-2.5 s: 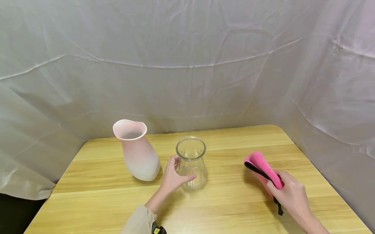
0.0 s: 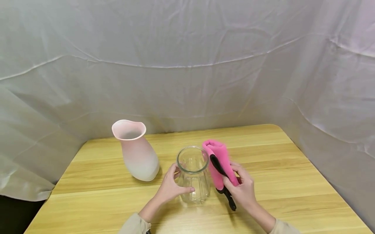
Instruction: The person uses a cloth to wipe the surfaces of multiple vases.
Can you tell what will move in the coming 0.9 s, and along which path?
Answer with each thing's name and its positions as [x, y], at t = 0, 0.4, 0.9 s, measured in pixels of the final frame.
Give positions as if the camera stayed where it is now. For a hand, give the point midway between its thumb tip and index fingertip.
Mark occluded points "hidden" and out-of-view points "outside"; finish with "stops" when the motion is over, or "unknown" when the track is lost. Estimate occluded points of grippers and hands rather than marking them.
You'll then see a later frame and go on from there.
right hand: [226, 173] [219, 179] [215, 182]

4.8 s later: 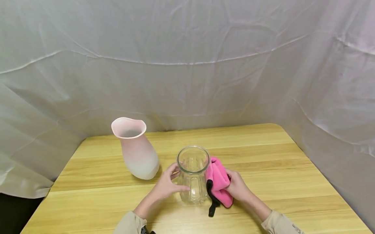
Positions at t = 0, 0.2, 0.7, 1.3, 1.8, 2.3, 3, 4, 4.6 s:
pink cloth with black trim: [219, 181] [218, 181] [218, 178] [218, 170] [219, 167] [217, 168] [216, 174] [217, 185] [218, 182]
right hand: [218, 178] [218, 177] [219, 174] [221, 167] [220, 166] [215, 168] [211, 169] [214, 179] [214, 175]

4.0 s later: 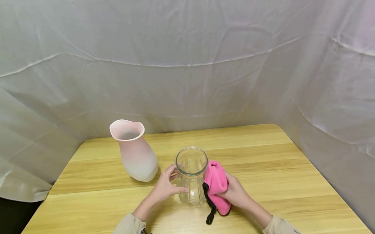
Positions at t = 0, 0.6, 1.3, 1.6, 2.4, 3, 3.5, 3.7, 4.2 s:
pink cloth with black trim: [216, 187] [217, 183] [217, 173] [220, 174] [225, 175] [226, 177] [226, 178] stops
right hand: [213, 181] [213, 176] [216, 166] [219, 166] [226, 167] [226, 168] [227, 168] [228, 168] [227, 171]

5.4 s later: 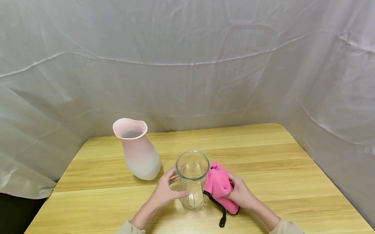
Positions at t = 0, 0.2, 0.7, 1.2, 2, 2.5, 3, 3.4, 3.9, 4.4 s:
pink cloth with black trim: [220, 187] [219, 187] [218, 185] [219, 176] [217, 179] [218, 187] [221, 189] [219, 188] [219, 175] [221, 172]
right hand: [218, 183] [216, 183] [217, 179] [217, 170] [214, 174] [216, 183] [216, 183] [216, 181] [218, 171] [220, 169]

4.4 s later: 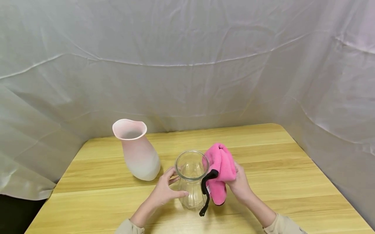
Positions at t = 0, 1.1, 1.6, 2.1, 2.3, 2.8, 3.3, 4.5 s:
pink cloth with black trim: [220, 172] [218, 184] [219, 189] [221, 186] [222, 184] [226, 181] [227, 180] [230, 184]
right hand: [219, 169] [214, 180] [215, 185] [218, 180] [220, 178] [226, 174] [229, 175] [230, 177]

